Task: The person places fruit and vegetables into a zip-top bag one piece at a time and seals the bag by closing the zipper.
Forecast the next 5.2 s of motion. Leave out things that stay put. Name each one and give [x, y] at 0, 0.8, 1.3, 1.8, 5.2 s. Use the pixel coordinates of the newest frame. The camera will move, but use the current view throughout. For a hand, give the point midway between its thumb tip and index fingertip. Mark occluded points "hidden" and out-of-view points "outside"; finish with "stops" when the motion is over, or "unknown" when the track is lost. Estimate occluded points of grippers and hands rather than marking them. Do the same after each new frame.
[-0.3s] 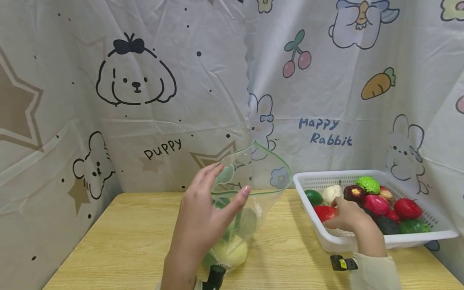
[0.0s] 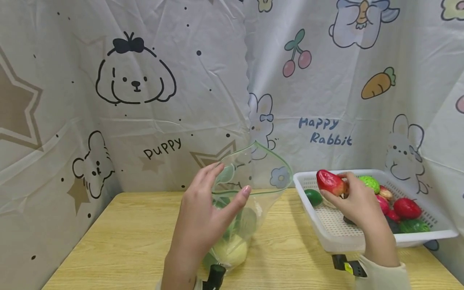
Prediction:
red and yellow apple: [331, 183] [302, 167] [283, 170] [247, 224] [247, 224]
right hand: [321, 184] [294, 168] [281, 173] [295, 169] unknown

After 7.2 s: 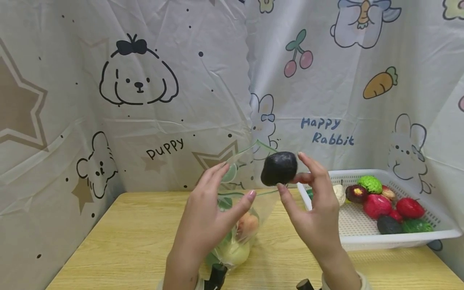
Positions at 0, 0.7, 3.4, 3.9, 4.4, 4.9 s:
dark avocado: [279, 168] [240, 237] stops
dark avocado: [389, 225] [389, 225] [364, 228] [341, 224] [344, 220] [347, 216]
right hand: [283, 171] [278, 176] [355, 219] [325, 218] unknown

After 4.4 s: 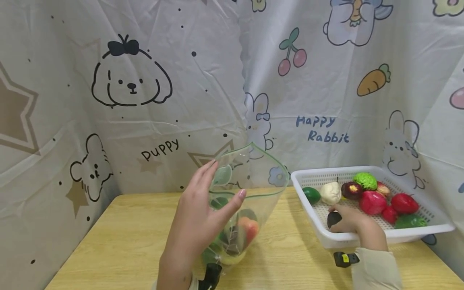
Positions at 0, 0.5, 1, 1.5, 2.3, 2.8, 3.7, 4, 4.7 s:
dark avocado: [340, 217] [342, 213] [333, 175] [303, 158] [283, 164] [232, 218] stops

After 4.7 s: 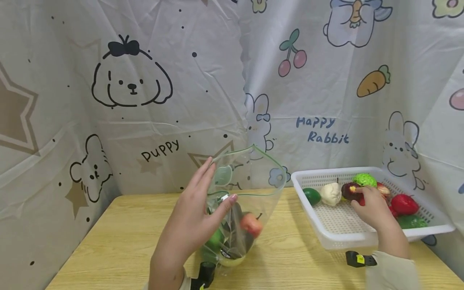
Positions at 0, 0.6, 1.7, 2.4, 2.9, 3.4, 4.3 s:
dark purple sweet potato: [352, 191] [351, 201] [329, 217] [326, 218] [329, 219] [326, 178] [275, 169]

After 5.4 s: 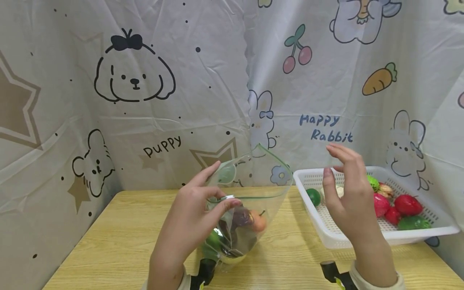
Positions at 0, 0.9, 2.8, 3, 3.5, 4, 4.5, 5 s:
clear zip-top bag with green zipper: [244, 205] [246, 206] [238, 202] [238, 203] [238, 203] [234, 202] [231, 202] [230, 200]
dark green lime: [312, 197] [312, 197] [317, 180] [313, 151] [269, 139] [251, 158] [231, 188] [231, 188]
left hand: [229, 202] [233, 200] [223, 195] [224, 194] [228, 191] [224, 188] [219, 188] [217, 187]
right hand: [319, 159] [351, 157] [302, 178] [296, 155] [254, 144] [236, 162] [235, 159] [258, 151]

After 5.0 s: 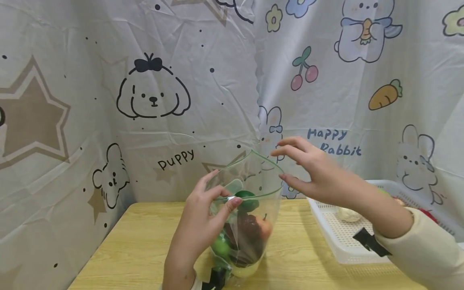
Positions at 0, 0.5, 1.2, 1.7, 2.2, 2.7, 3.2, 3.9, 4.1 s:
pinkish-red pomegranate: hidden [388, 219] [385, 219] [377, 224] [368, 230] [359, 216] [342, 185] [279, 158] [267, 161]
right hand: [271, 165] [339, 175] [371, 212] unknown

